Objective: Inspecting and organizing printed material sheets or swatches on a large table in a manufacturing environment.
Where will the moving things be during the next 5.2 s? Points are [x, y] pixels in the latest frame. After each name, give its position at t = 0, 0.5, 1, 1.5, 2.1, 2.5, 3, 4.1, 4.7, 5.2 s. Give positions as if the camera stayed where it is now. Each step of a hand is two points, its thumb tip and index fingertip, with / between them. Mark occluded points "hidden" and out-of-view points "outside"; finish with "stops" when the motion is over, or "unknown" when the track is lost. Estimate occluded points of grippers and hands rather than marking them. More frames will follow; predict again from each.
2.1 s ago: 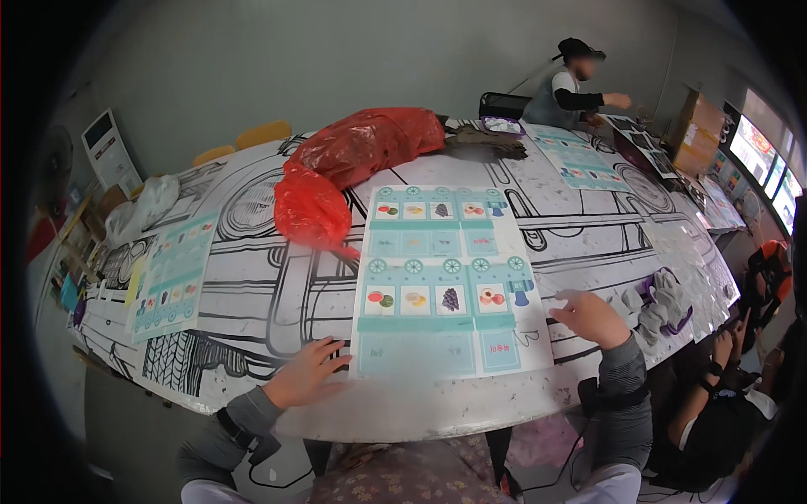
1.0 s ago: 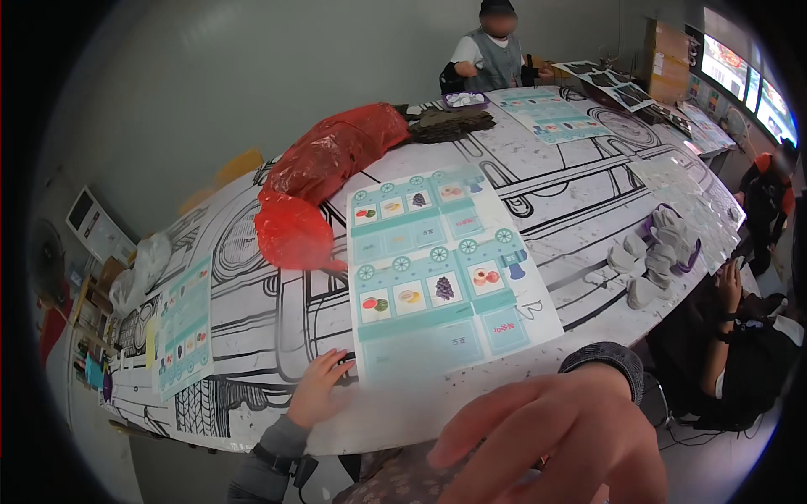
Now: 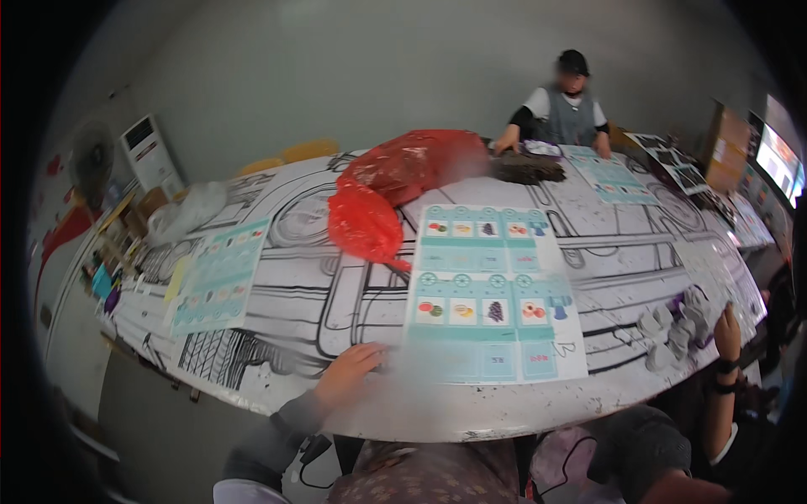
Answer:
left hand: [384, 381]/[387, 357] [394, 380]/[394, 355] [387, 379]/[389, 357] [403, 341]/[398, 319] [393, 323]/[396, 313] [389, 316]/[392, 308] [397, 324]/[403, 314] [406, 340]/[411, 327] stops

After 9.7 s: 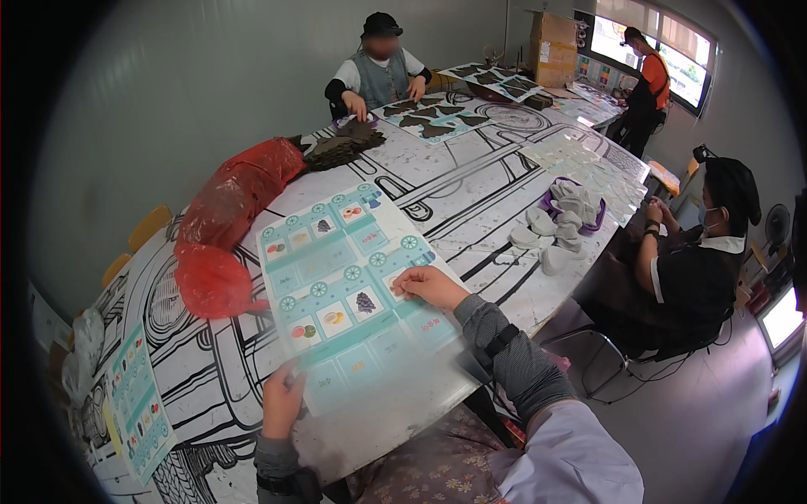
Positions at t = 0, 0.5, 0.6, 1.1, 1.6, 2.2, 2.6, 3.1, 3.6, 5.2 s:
teal fruit-train printed sheet: [352, 277] [352, 277] [352, 277] [351, 277] [349, 278] [344, 221] [331, 177] [367, 191] [386, 173] [435, 120]
right hand: [402, 285]/[396, 288] [402, 285]/[396, 289] [402, 285]/[396, 288] [402, 284]/[396, 289] [404, 283]/[399, 285] [467, 243]/[470, 247] [450, 267]/[450, 274] [454, 273]/[453, 276] [435, 241]/[429, 240] [422, 297]/[418, 299]

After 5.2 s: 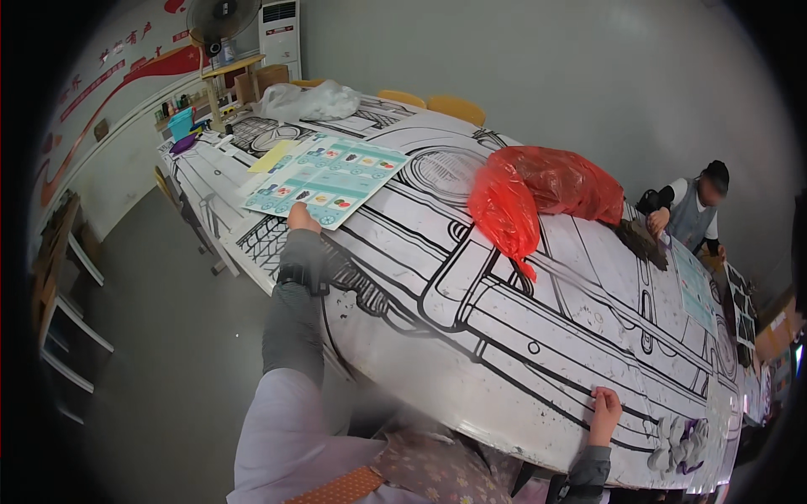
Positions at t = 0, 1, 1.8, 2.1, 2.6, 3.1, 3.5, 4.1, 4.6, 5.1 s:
teal fruit-train printed sheet: [328, 174] [351, 173] [427, 239] [435, 238] [418, 232] [420, 232] [417, 233] [452, 156] [553, 245] [522, 263]
teal fruit-train printed sheet: hidden hidden [352, 213] hidden hidden hidden hidden [440, 228] stops
left hand: [309, 199]/[309, 195] [342, 209]/[340, 199] [365, 242]/[367, 243] [360, 249]/[348, 233] [351, 247]/[339, 224] [351, 246]/[335, 217] [343, 235]/[326, 202] [311, 165]/[309, 156] [428, 225]/[434, 215] [433, 254]/[433, 245]

